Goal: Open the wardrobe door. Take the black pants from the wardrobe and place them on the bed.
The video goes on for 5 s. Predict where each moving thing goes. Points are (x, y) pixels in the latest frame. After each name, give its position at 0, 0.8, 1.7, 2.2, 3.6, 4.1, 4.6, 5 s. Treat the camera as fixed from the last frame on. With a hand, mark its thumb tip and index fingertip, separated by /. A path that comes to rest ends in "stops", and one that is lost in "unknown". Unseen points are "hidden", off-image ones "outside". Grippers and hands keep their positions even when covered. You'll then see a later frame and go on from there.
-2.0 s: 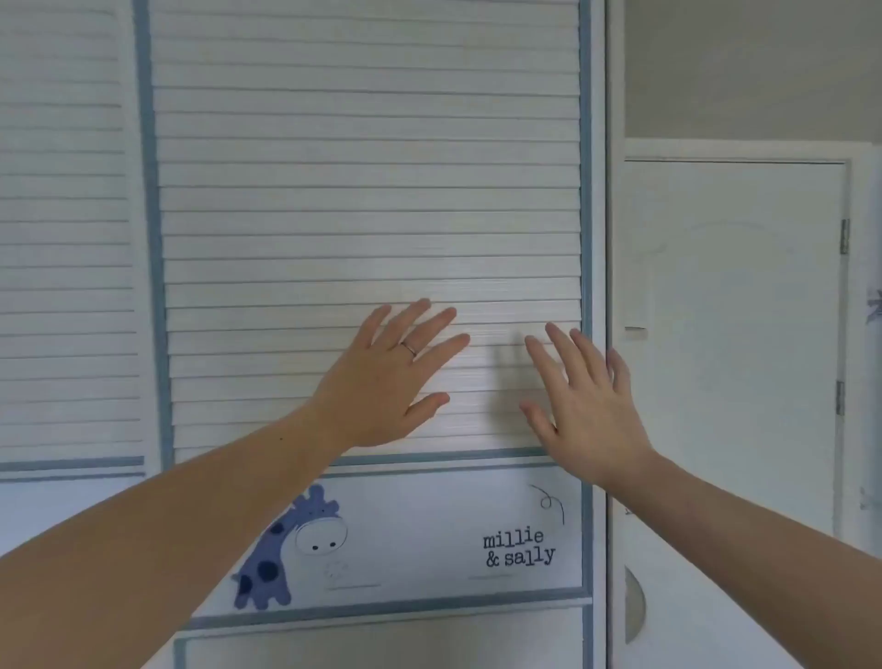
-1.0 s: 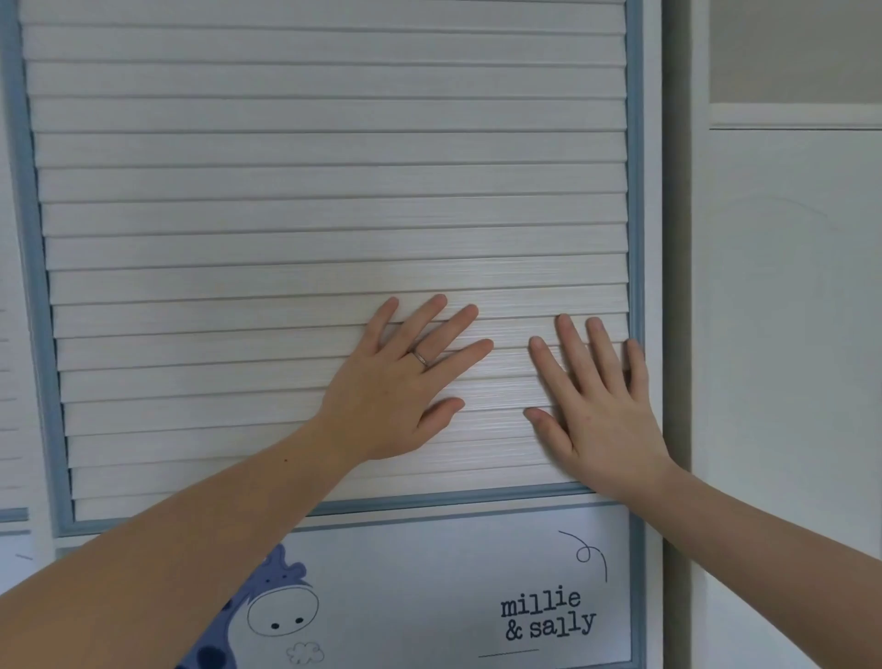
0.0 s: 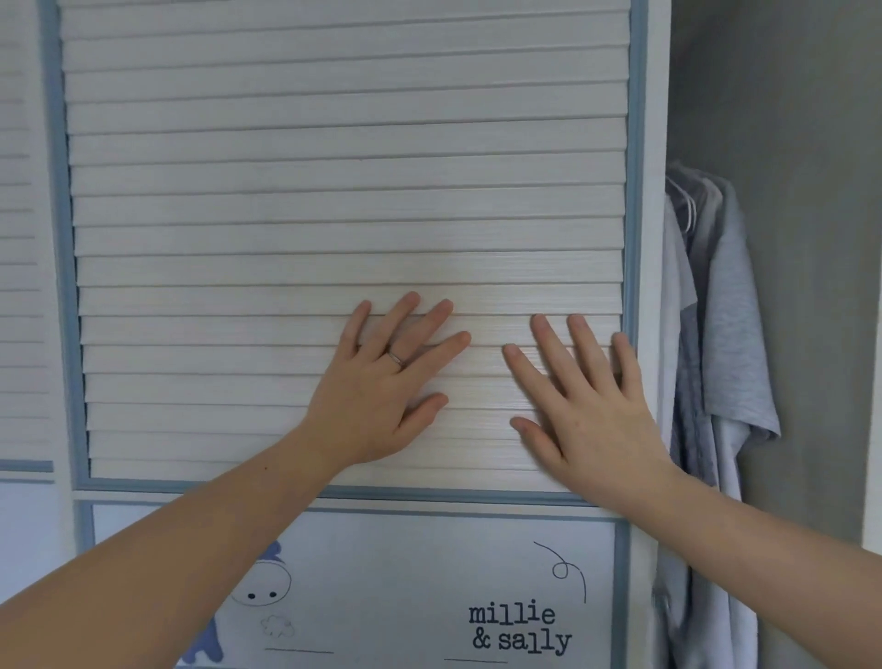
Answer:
white louvered sliding wardrobe door: (351, 366) (203, 370) (61, 369) (2, 369) (132, 260) (132, 260) hidden hidden
black pants folded on a white hanger: hidden (493, 371) (493, 371) (493, 371) (493, 371) (510, 348) (537, 338) (534, 337)
left hand: (441, 383)/(457, 325) (304, 389)/(303, 332) (157, 394)/(121, 347) (99, 396)/(61, 350) (470, 269)/(454, 210) (517, 255)/(499, 235) (541, 244)/(530, 236) (536, 248)/(526, 236)
right hand: (520, 409)/(518, 342) (392, 427)/(371, 356) (227, 429)/(206, 362) (168, 427)/(149, 360) (546, 238)/(549, 176) (570, 184)/(575, 173) (577, 175)/(571, 175) (558, 164)/(561, 166)

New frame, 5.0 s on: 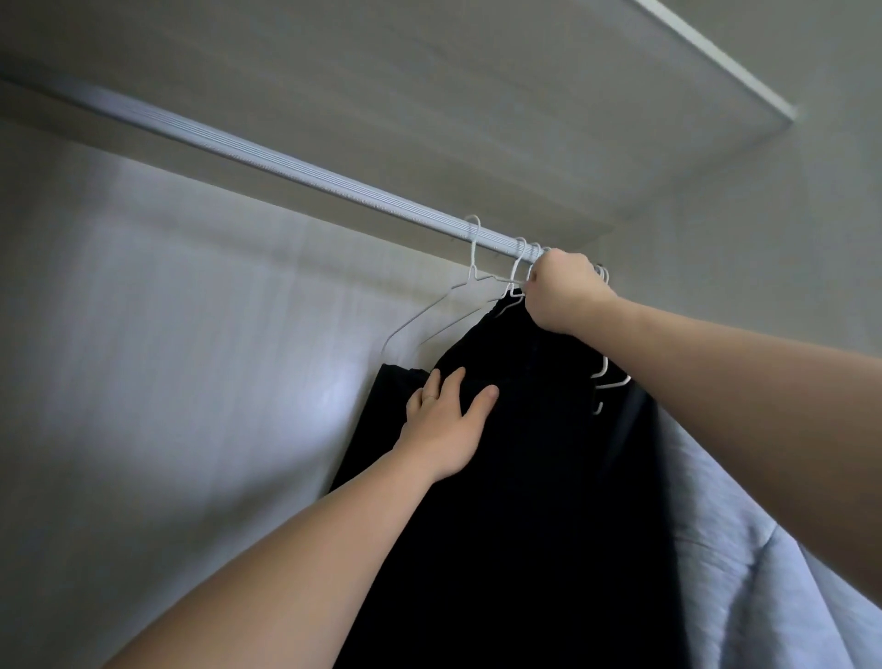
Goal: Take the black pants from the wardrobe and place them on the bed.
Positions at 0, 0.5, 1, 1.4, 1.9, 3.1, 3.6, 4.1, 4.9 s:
black pants folded on a white hanger: (462, 531) (465, 503) outside hidden hidden hidden hidden hidden hidden
left hand: (490, 387)/(460, 365) (488, 355)/(457, 326) (585, 304)/(524, 236) outside unknown
right hand: (536, 280)/(539, 284) (547, 245)/(558, 262) (851, 267)/(841, 309) unknown

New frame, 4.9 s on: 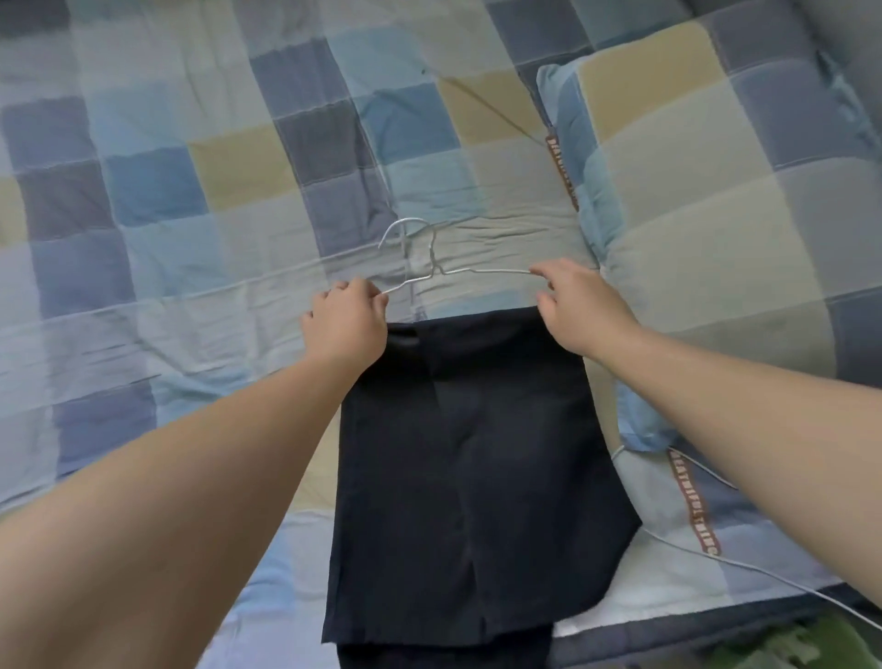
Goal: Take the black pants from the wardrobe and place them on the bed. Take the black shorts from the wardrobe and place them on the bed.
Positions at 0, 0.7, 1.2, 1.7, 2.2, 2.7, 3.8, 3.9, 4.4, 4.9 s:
black pants folded on a white hanger: (471, 483) (472, 599) stops
left hand: (379, 292)/(372, 295) (375, 549)/(351, 413) unknown
right hand: (542, 288)/(533, 265) (579, 584)/(630, 451) unknown

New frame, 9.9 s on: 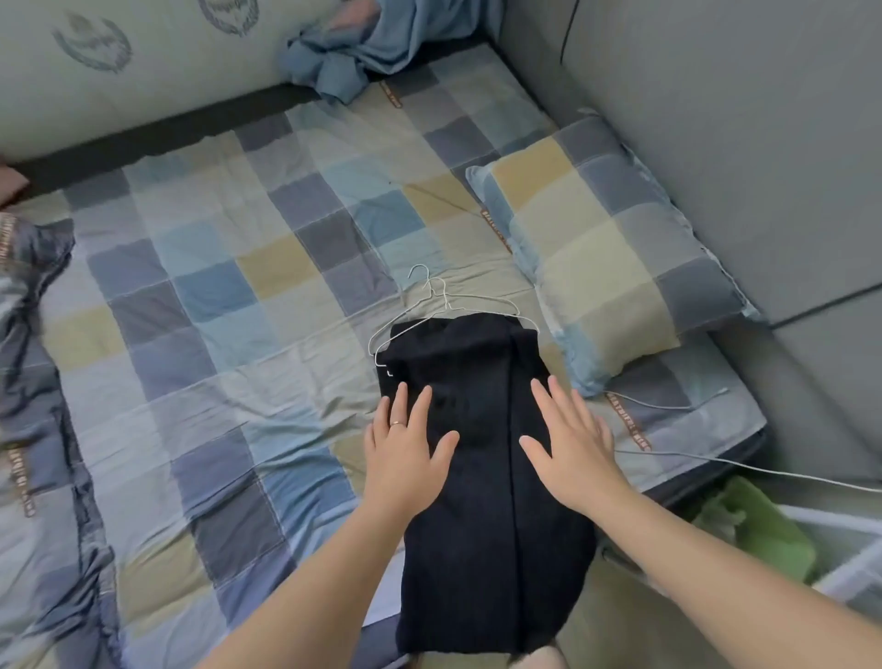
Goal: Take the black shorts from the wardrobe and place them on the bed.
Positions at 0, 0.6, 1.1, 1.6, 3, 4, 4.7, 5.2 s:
left hand: (449, 428)/(423, 383) (586, 648)/(583, 525) outside unknown
right hand: (524, 430)/(539, 376) outside/(818, 665) unknown

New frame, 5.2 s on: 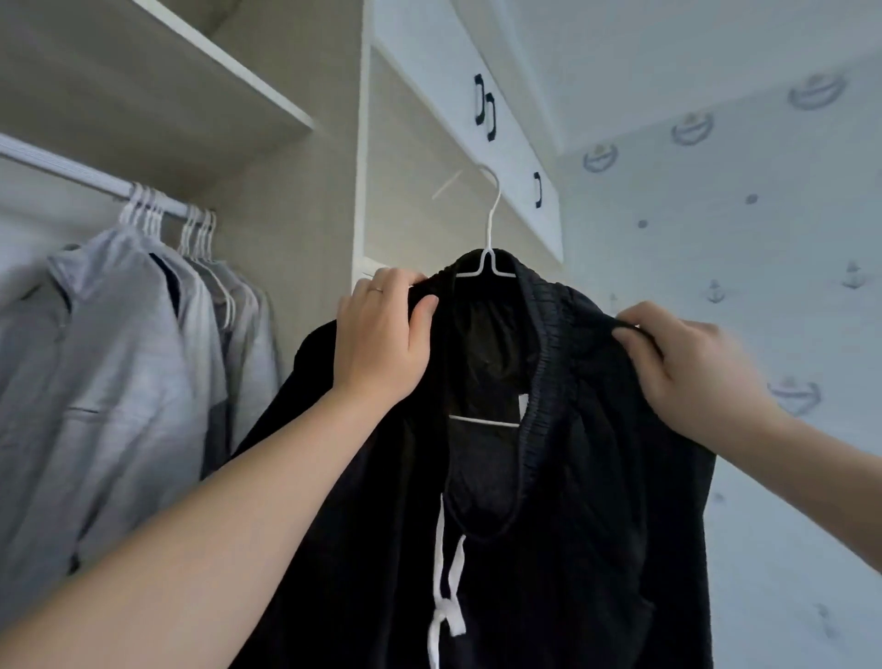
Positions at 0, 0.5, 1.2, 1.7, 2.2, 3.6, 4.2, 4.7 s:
black drawstring shorts on a hanger: (496, 483) outside hidden hidden hidden hidden hidden hidden
left hand: (424, 297)/(415, 287) outside unknown
right hand: (622, 332)/(615, 333) outside unknown

